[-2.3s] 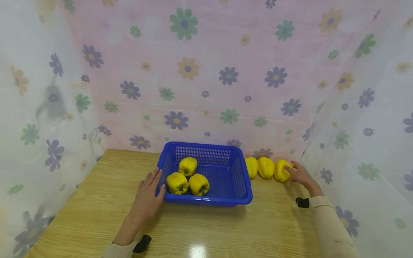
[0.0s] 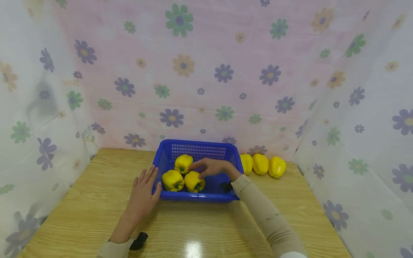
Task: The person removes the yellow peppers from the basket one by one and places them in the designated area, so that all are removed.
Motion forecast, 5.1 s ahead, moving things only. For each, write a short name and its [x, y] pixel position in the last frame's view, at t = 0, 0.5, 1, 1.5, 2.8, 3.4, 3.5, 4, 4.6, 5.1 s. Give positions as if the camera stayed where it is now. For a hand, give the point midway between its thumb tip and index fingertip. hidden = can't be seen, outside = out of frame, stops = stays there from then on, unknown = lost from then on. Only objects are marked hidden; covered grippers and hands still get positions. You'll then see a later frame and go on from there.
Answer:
yellow bell pepper: [195, 182] [197, 185] [198, 186] [201, 186] [199, 180] [198, 180] [198, 180] [199, 181] [198, 175] [199, 168]
right hand: [196, 174] [202, 177] [201, 177] [202, 181] [202, 178] [201, 177] [201, 178] [199, 178] [198, 171] [200, 164]

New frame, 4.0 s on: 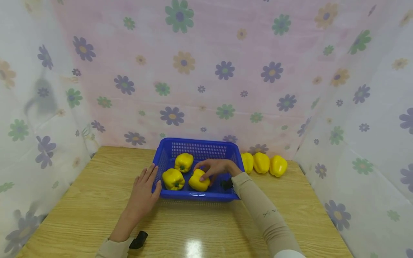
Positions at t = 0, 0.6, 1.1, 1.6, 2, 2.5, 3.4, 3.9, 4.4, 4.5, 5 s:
yellow bell pepper: [199, 180] [199, 174] [199, 167] [203, 161] [208, 160] [218, 165] [244, 171] [259, 176] [259, 181] [257, 183] [253, 183]
right hand: [200, 177] [199, 170] [200, 163] [205, 157] [211, 153] [223, 157] [253, 166] [269, 171] [267, 176] [265, 177] [257, 177]

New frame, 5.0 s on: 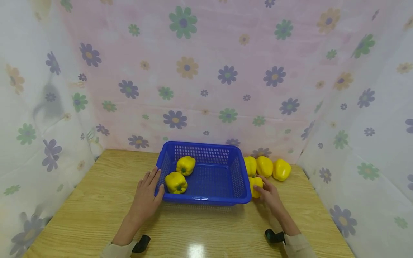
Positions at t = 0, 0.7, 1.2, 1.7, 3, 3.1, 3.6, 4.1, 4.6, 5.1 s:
right hand: [260, 181] [259, 178] [260, 180] [261, 181] [264, 181] [266, 181] [264, 181] [249, 178] [224, 162] [206, 159]

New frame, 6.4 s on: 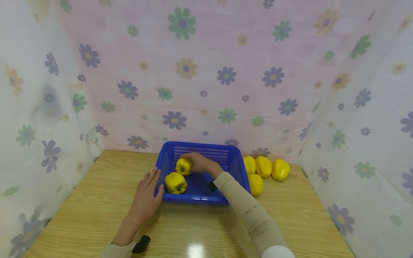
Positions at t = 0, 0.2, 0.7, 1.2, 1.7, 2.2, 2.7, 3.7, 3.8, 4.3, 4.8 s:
yellow bell pepper: [185, 166] [186, 166] [190, 169] [191, 172] [191, 173] [191, 174] [192, 172] [194, 171] [194, 172] [199, 161] [200, 160]
right hand: [186, 166] [188, 164] [191, 163] [191, 167] [192, 170] [191, 170] [193, 168] [195, 167] [195, 168] [200, 157] [204, 155]

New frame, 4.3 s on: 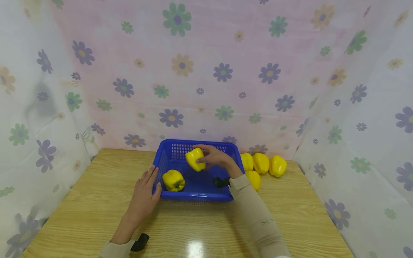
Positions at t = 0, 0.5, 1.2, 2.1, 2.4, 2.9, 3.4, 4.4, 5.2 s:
yellow bell pepper: [196, 159] [197, 158] [202, 172] [216, 195] [222, 201] [236, 206] [251, 205] [275, 199] [274, 187]
right hand: [197, 155] [201, 153] [209, 167] [225, 195] [231, 201] [246, 202] [262, 203] [284, 197] [280, 183]

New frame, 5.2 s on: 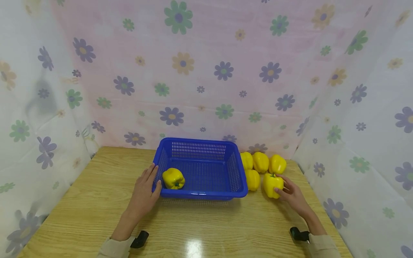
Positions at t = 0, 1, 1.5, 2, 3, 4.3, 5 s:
yellow bell pepper: [273, 186] [268, 181] stops
right hand: [280, 182] [273, 175] [274, 175] [274, 175] [274, 175] [246, 179] [198, 178]

